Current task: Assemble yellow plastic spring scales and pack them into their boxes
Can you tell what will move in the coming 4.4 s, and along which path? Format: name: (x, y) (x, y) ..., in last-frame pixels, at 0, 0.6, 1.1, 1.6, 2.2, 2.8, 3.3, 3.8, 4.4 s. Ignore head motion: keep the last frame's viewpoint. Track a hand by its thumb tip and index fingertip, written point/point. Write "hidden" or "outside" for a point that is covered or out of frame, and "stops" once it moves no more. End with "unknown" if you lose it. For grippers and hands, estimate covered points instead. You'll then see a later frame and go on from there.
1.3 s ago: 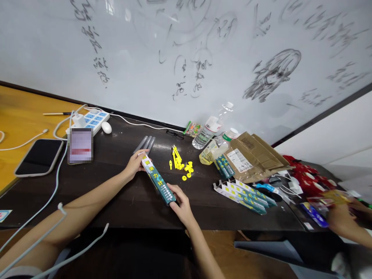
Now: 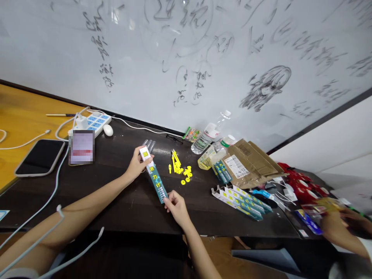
long teal and white box: (154, 175) (163, 171) (170, 171) (250, 172) (222, 166) (219, 164) stops
left hand: (153, 158)/(146, 146) (164, 180)/(157, 156) (160, 175)/(163, 174) (161, 180)/(163, 183) (160, 180)/(162, 182) (160, 180)/(162, 183) (160, 181)/(162, 184) (159, 177)/(162, 179) (154, 170)/(157, 171)
right hand: (164, 198)/(171, 203) (165, 193)/(171, 197) (171, 193)/(175, 189) (243, 193)/(248, 194) (225, 172)/(227, 172) (222, 175)/(225, 173) (219, 176)/(225, 174) (189, 170)/(191, 174) (170, 168)/(174, 169)

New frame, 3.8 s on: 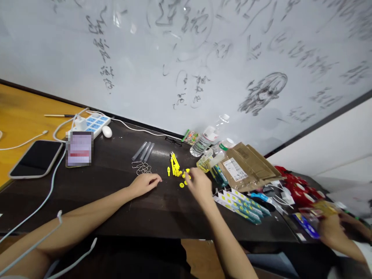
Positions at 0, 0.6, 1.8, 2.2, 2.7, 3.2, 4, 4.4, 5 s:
yellow plastic scale rod: hidden hidden (170, 163) (163, 175) (158, 176) (155, 174) (150, 170) (149, 167) (155, 176)
small yellow plastic ring nut: hidden hidden hidden hidden hidden hidden hidden (186, 172) (170, 171)
left hand: (158, 180)/(161, 182) (153, 173)/(156, 174) (155, 175)/(159, 176) (156, 175)/(162, 172) (155, 175)/(160, 175) (156, 174)/(156, 176) (152, 170)/(154, 170) (152, 167)/(154, 165) (157, 177)/(159, 178)
right hand: (189, 173)/(190, 177) (169, 171)/(173, 172) (175, 167)/(174, 167) (161, 174)/(161, 174) (160, 176)/(161, 175) (188, 167)/(186, 168) (195, 166)/(193, 167) (187, 174)/(188, 176) (169, 174)/(169, 171)

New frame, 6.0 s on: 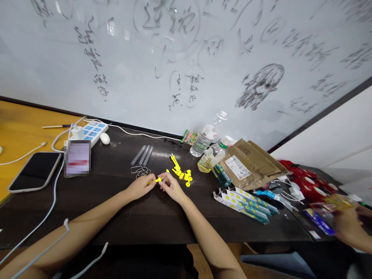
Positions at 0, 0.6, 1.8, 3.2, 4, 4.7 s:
yellow plastic scale rod: (155, 181) (155, 182) (157, 181) (157, 182) (138, 164) (140, 171)
small yellow plastic ring nut: (160, 179) (159, 181) (161, 180) (160, 182) (138, 161) (141, 163)
left hand: (156, 182)/(155, 185) (156, 184)/(155, 186) (157, 183)/(156, 183) (158, 184)/(157, 185) (139, 162)/(141, 161) (143, 163)/(144, 165)
right hand: (159, 183)/(158, 178) (159, 185)/(158, 180) (161, 182)/(161, 178) (164, 177)/(164, 183) (150, 179)/(148, 176) (150, 174)/(152, 174)

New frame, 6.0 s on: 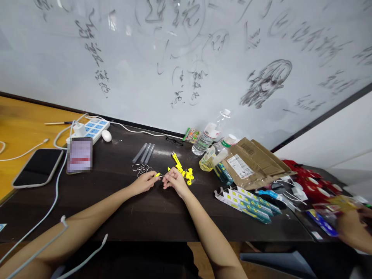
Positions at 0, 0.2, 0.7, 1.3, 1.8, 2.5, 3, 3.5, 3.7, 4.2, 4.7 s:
yellow plastic scale rod: (156, 176) (158, 176) (149, 180) (150, 185) (148, 188) (148, 190) (149, 188) (147, 191) (148, 190) (157, 171) (152, 173)
small yellow plastic ring nut: hidden hidden (146, 185) (144, 189) (140, 191) (140, 192) (140, 191) (141, 193) (142, 192) (152, 169) (148, 168)
small metal wire hook: (162, 177) (160, 179) (160, 176) (162, 178) (158, 180) (159, 183) (159, 181) (157, 186) (158, 185) (166, 173) (158, 177)
left hand: (160, 177)/(158, 181) (160, 176)/(157, 182) (157, 169)/(157, 174) (160, 179)/(158, 186) (157, 185)/(156, 191) (157, 187)/(156, 193) (158, 186)/(156, 192) (159, 188)/(158, 196) (159, 183)/(159, 193) (159, 172)/(160, 178) (156, 170)/(155, 176)
right hand: (165, 175)/(170, 176) (162, 178)/(166, 176) (162, 178)/(162, 176) (162, 177)/(165, 178) (161, 182)/(165, 183) (162, 184)/(161, 186) (161, 183)/(163, 184) (157, 190)/(162, 187) (158, 186)/(164, 185) (164, 176)/(169, 178) (157, 182)/(163, 182)

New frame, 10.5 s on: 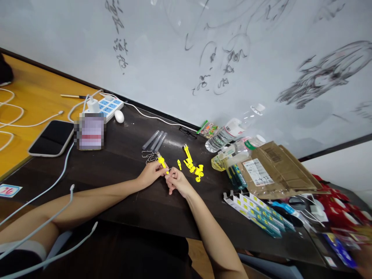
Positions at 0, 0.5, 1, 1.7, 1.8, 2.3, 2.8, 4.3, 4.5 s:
yellow plastic scale rod: (164, 164) (166, 169) (165, 170) (166, 165) (164, 162) (163, 160) (161, 157) (164, 172) (167, 173)
small yellow plastic ring nut: (162, 160) (164, 167) (164, 168) (165, 163) (162, 158) (163, 156) (159, 152) (164, 172) (165, 175)
small metal wire hook: (169, 173) (169, 175) (169, 175) (170, 171) (170, 169) (165, 173) (165, 172) (176, 164) (177, 165)
left hand: (169, 170)/(167, 170) (170, 173)/(170, 174) (169, 174)/(170, 176) (169, 170)/(168, 169) (168, 166)/(167, 166) (168, 162)/(167, 166) (166, 158)/(165, 160) (169, 166)/(170, 169) (170, 166)/(170, 172)
right hand: (165, 176)/(171, 176) (165, 179)/(172, 177) (166, 180)/(172, 176) (168, 175)/(172, 174) (171, 171)/(172, 171) (163, 178)/(167, 177) (163, 176)/(165, 182) (177, 166)/(174, 165) (177, 166)/(175, 166)

